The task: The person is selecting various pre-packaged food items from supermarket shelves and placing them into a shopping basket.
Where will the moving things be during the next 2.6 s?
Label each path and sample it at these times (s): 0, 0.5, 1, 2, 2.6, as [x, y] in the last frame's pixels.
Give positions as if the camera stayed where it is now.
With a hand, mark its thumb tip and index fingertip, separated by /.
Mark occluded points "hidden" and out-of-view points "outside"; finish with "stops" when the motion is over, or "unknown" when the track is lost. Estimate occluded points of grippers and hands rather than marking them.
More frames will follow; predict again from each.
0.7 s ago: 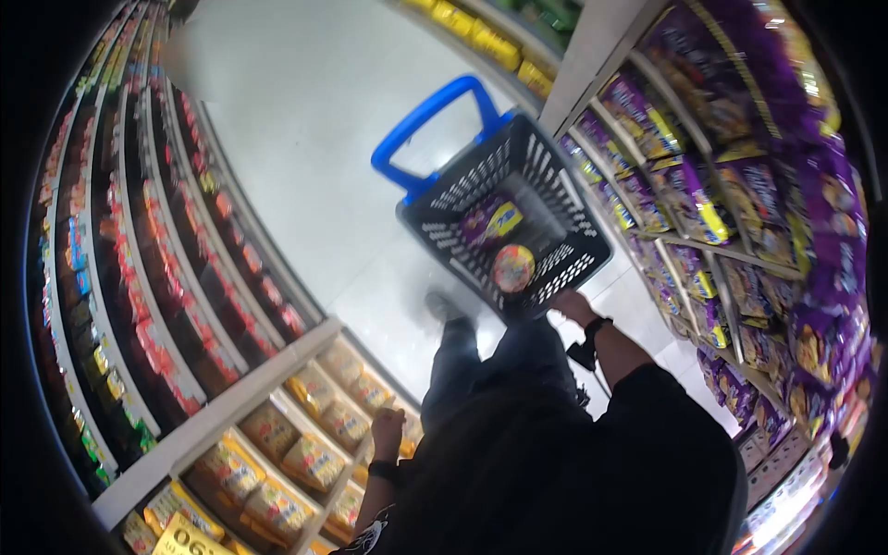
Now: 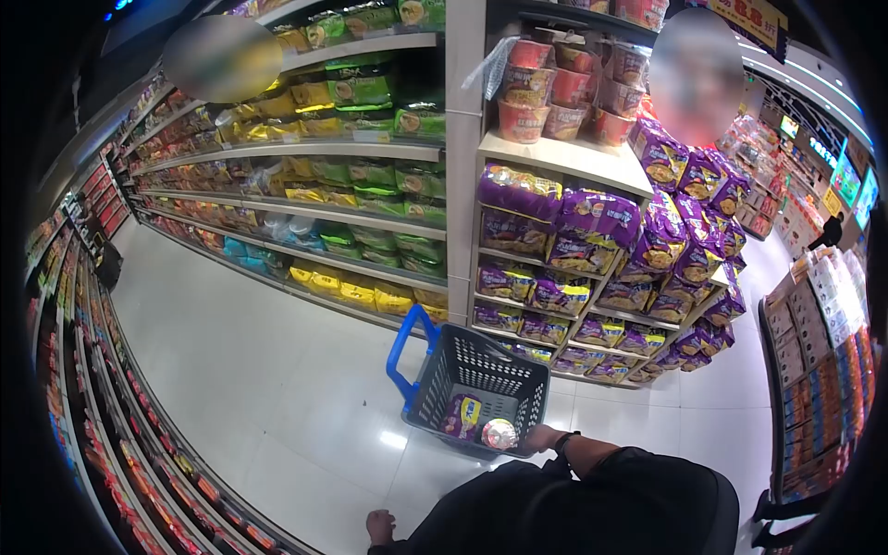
black shopping basket with blue handle: [475, 388] [465, 379] [462, 357] [349, 323] [313, 300]
left hand: [385, 511]/[386, 510] [351, 511]/[353, 511] [325, 402]/[322, 404] [319, 303]/[320, 312] [273, 275]/[272, 281]
right hand: [528, 449]/[532, 450] [418, 352]/[423, 349] [385, 333]/[403, 325] [430, 431]/[432, 437] [396, 401]/[398, 404]

